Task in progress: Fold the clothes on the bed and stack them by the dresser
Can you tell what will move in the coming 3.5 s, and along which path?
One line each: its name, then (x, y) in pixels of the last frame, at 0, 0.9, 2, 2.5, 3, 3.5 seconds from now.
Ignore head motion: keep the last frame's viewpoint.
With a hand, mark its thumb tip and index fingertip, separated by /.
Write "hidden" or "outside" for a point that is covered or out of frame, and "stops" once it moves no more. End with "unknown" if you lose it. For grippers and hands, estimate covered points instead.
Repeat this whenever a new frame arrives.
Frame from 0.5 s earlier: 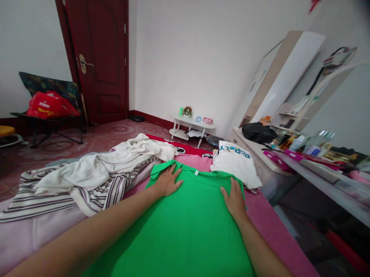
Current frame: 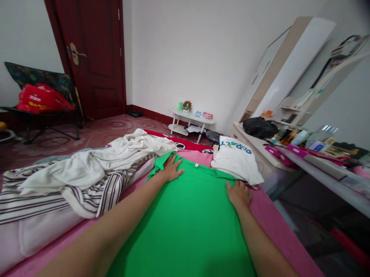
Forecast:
green T-shirt: (188, 215) (190, 215) (164, 230) (185, 223) (194, 215) (195, 219)
left hand: (184, 170)/(181, 160) (188, 175)/(183, 165) outside unknown
right hand: (229, 182)/(235, 183) (216, 184)/(219, 177) (155, 168)/(160, 166) (185, 145)/(183, 147) (190, 167)/(198, 160) (199, 169)/(203, 160)

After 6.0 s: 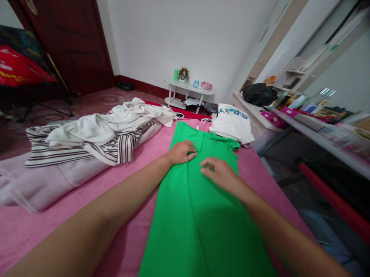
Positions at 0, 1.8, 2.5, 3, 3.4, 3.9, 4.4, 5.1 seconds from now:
green T-shirt: (199, 196) (205, 176) (201, 186) (201, 186) (191, 182) (194, 169) stops
left hand: (196, 155)/(196, 155) (194, 162)/(195, 154) (195, 162)/(203, 152) (206, 146)/(213, 146) (194, 141)/(203, 141) (192, 152)/(197, 146) (194, 141)/(192, 145) (196, 149)/(200, 151)
right hand: (205, 171)/(203, 168) (233, 145)/(234, 144) (254, 221)/(248, 204) unknown

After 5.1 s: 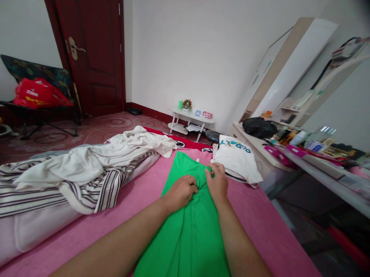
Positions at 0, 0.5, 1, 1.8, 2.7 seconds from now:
left hand: (194, 191)/(198, 194) (194, 193)/(200, 195) (194, 193)/(201, 193) (188, 196)/(198, 194) (183, 182)/(188, 175)
right hand: (208, 171)/(207, 167) (210, 178)/(212, 177) (219, 170)/(220, 172) (212, 176)/(214, 181) (195, 175)/(198, 167)

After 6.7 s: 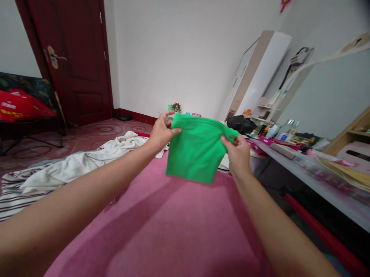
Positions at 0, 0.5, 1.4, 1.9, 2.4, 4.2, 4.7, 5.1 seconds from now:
green T-shirt: (197, 148) (181, 183) (183, 182) (182, 184) (183, 184) (220, 152) stops
left hand: (182, 132)/(175, 115) (149, 201)/(158, 207) (169, 197)/(175, 197) (168, 193)/(161, 197) (167, 193)/(162, 191) (175, 201)/(184, 198) (175, 201)/(182, 200) (173, 202)/(180, 201)
right hand: (222, 138)/(224, 133) (209, 214)/(203, 202) (207, 207)/(202, 203) (201, 200)/(205, 215) (194, 181)/(198, 177) (236, 150)/(239, 150) (217, 153)/(221, 147) (200, 166)/(203, 159)

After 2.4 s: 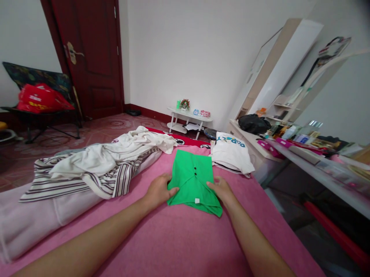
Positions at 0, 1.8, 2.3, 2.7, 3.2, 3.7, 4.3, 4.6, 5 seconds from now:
green T-shirt: (194, 181) (228, 147) stops
left hand: (178, 188)/(173, 186) (186, 196)/(195, 194) (186, 196)/(193, 196) (183, 197)/(191, 197) (181, 200)/(189, 200) (182, 199)/(189, 199) (182, 197)/(188, 197) (181, 199)/(187, 199) (126, 143)/(120, 131)
right hand: (205, 178)/(208, 175) (250, 150)/(253, 150) (228, 152)/(234, 146) (211, 163)/(213, 157) (188, 182)/(187, 175) stops

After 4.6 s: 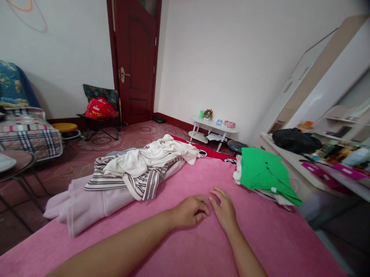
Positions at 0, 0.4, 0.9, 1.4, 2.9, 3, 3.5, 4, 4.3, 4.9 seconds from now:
white buttoned top: (149, 156) (149, 156) (175, 173) (194, 224) hidden (235, 213) (217, 211) (212, 214) (197, 185) (190, 200)
left hand: (204, 217)/(211, 219) (158, 151)/(155, 140) (212, 209)/(212, 210) (200, 195)/(202, 189) unknown
right hand: (212, 197)/(210, 192) (212, 198)/(210, 193) (219, 192)/(216, 189) (220, 196)/(219, 191) unknown

